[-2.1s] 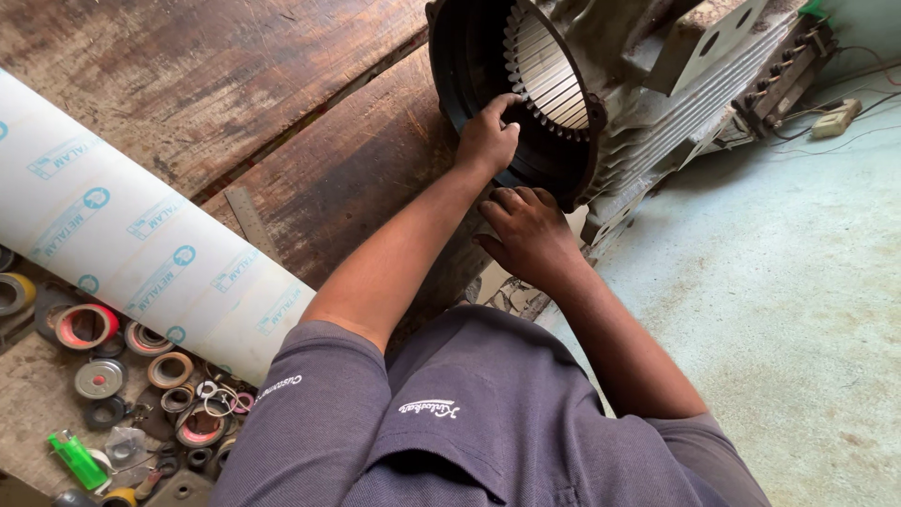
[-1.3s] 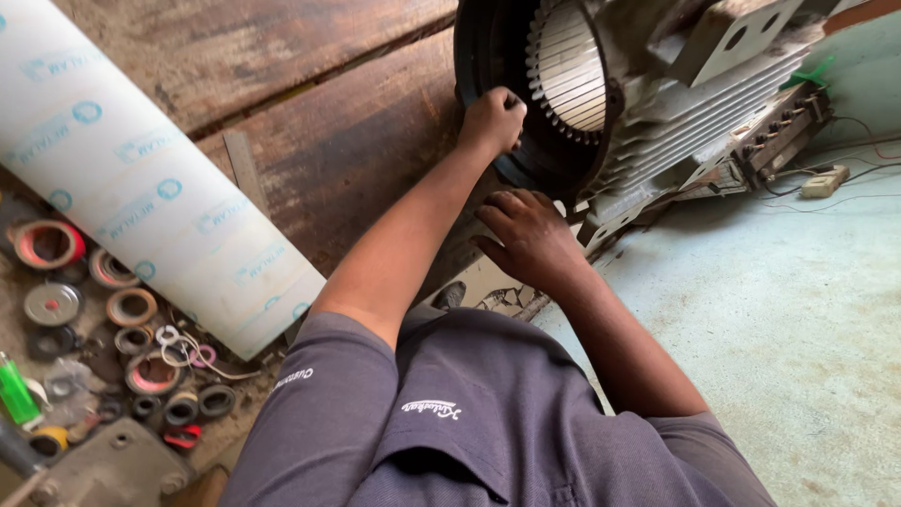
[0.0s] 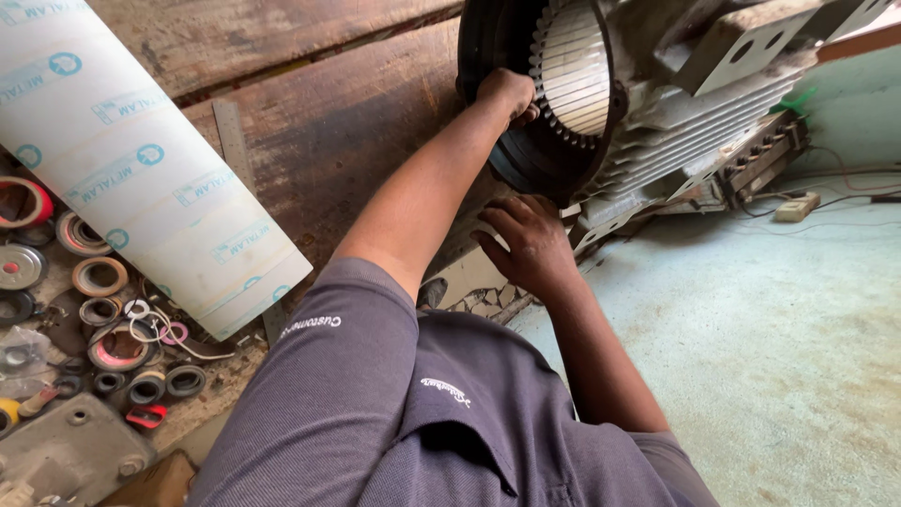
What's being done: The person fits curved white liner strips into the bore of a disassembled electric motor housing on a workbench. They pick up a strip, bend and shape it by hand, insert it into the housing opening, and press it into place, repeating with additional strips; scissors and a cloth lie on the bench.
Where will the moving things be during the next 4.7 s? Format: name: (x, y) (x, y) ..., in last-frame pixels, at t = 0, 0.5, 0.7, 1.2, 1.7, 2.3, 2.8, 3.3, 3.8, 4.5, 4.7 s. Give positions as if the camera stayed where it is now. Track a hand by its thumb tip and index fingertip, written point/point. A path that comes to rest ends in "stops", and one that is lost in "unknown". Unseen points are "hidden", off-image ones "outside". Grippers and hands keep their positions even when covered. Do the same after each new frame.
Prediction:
left hand: (535, 89)/(536, 97) (531, 93)/(531, 104) (531, 86)/(530, 101) (389, 54)/(387, 71) (713, 225)/(710, 219) (692, 123)/(687, 120) (710, 100)/(703, 98) (710, 99)/(704, 96) (689, 101)/(684, 97) (660, 80)/(655, 78) (654, 93)/(648, 85)
right hand: (477, 236)/(482, 217) (482, 239)/(486, 219) (490, 242)/(495, 223) (625, 315)/(635, 297) (680, 217)/(689, 197) outside outside outside outside (716, 68)/(726, 50) (714, 97)/(718, 62)

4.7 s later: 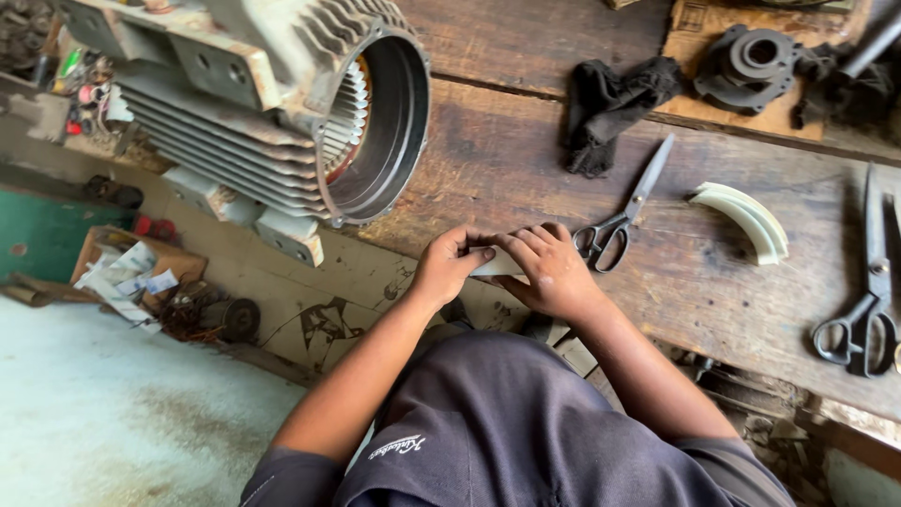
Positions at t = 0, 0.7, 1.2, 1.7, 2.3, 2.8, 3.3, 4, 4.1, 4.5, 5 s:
white liner strip: (500, 263) (453, 265) (423, 291) (403, 307) (399, 303) (429, 298) (496, 232) (563, 205) (565, 203) (557, 204) (545, 213)
left hand: (489, 247)/(491, 237) (446, 254)/(442, 252) (422, 278)/(420, 275) (406, 295)/(403, 290) (399, 294)/(396, 287) (427, 291)/(424, 281) (485, 229)/(485, 229) (542, 200)/(542, 193) (545, 196)/(545, 189) (537, 199)/(535, 186) (525, 202)/(526, 194)
right hand: (504, 283)/(499, 234) (449, 289)/(443, 250) (416, 313)/(402, 276) (394, 325)/(384, 294) (392, 322)/(380, 292) (421, 318)/(413, 287) (489, 253)/(482, 220) (556, 225)/(560, 184) (558, 222)/(561, 182) (548, 222)/(553, 181) (530, 229)/(536, 190)

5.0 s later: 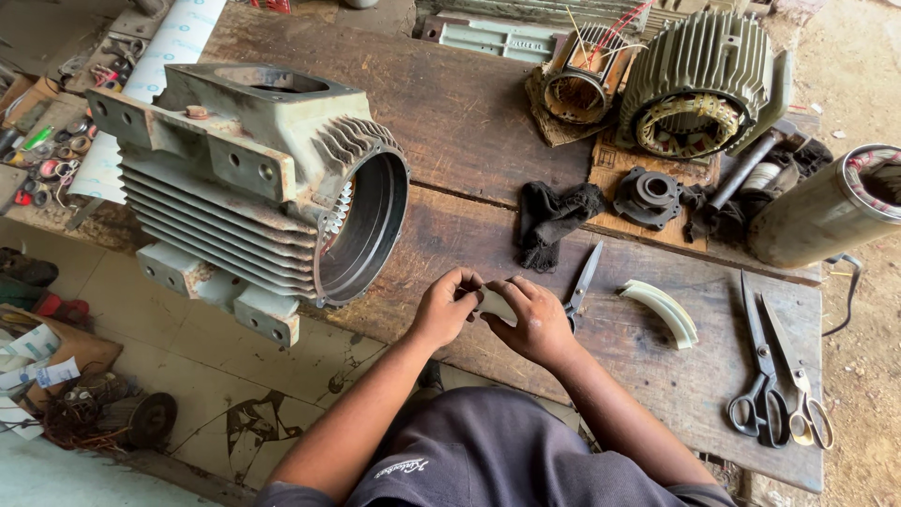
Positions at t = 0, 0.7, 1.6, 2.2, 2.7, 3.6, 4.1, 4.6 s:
white liner strip: (497, 304) (500, 310) (472, 295) (405, 349) (403, 359) (465, 293) (490, 272) (476, 274)
left hand: (479, 294)/(480, 287) (484, 302)/(482, 294) (442, 333)/(430, 309) (399, 336)/(397, 331) (399, 345)/(400, 341) (452, 284)/(451, 283) (473, 270)/(472, 262) (461, 280)/(461, 274)
right hand: (486, 318)/(491, 284) (489, 326)/(494, 287) (480, 300)/(481, 293) (406, 353)/(402, 337) (391, 371)/(392, 345) (458, 312)/(452, 275) (486, 286)/(482, 254) (479, 287)/(471, 258)

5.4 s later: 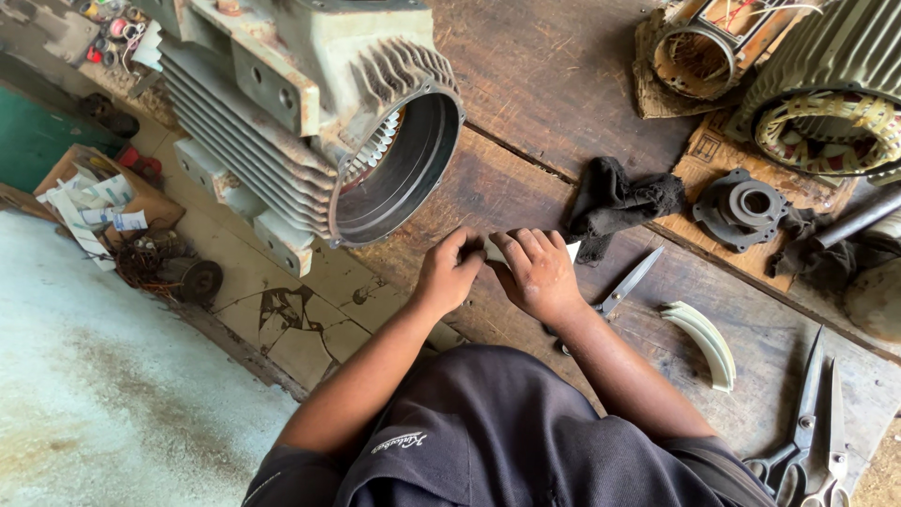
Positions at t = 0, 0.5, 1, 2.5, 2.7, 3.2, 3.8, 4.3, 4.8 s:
white liner strip: (497, 251) (488, 252) (495, 258) (389, 309) (400, 319) (429, 314) (487, 273) (468, 256) (468, 254)
left hand: (482, 254)/(482, 248) (475, 252)/(477, 250) (476, 254)/(480, 246) (379, 299)/(375, 288) (391, 309)/(392, 297) (425, 308)/(426, 301) (471, 262)/(472, 256) (455, 247)/(451, 243) (450, 252)/(447, 250)
right hand: (498, 270)/(494, 234) (488, 270)/(486, 234) (489, 275)/(489, 238) (381, 324)/(383, 291) (389, 334)/(391, 302) (413, 328)/(419, 298) (470, 286)/(477, 253) (457, 272)/(459, 235) (457, 269)/(459, 236)

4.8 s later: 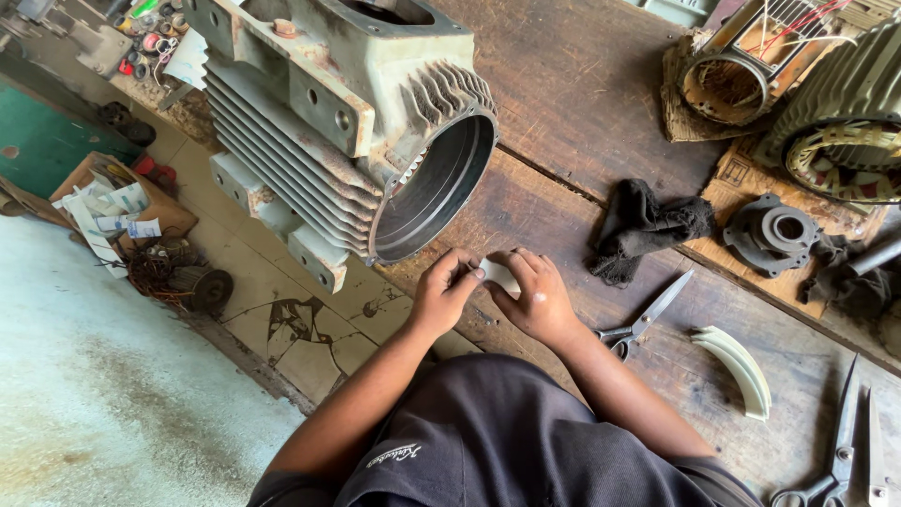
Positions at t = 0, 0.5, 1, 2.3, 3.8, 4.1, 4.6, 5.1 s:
white liner strip: (500, 275) (511, 275) (515, 285) (501, 284) (480, 286) (472, 283) (470, 280) (459, 270)
left hand: (479, 272)/(477, 270) (491, 272)/(488, 267) (494, 278)/(494, 271) (484, 287)/(487, 272) (459, 293)/(463, 272) (456, 294)/(459, 273) (452, 285)/(453, 273) (429, 278)/(429, 261)
right hand: (490, 291)/(493, 258) (505, 285)/(504, 263) (505, 292)/(511, 263) (497, 306)/(499, 271) (473, 302)/(479, 277) (466, 297)/(473, 278) (464, 288)/(466, 275) (460, 277)/(463, 268)

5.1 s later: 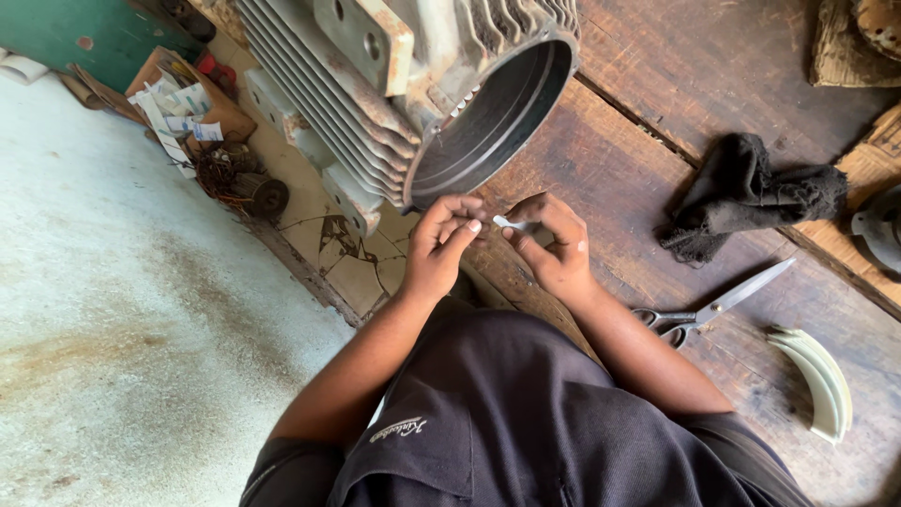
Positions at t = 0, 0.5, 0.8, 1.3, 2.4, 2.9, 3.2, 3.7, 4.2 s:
white liner strip: (510, 224) (527, 170) (517, 175) (517, 171) (520, 176) (521, 172) (516, 171) hidden hidden
left hand: (475, 226)/(477, 207) (474, 242)/(477, 223) (468, 252)/(471, 234) (466, 261)/(470, 243) (468, 266)/(472, 246) (470, 265)/(473, 245) stops
right hand: (510, 231)/(514, 222) (462, 132)/(466, 114) (453, 137)/(460, 117) (448, 128)/(462, 118) (459, 148)/(458, 127) (456, 148)/(453, 126) (450, 142)/(449, 126) (468, 158)/(475, 138) (458, 149)/(467, 134)

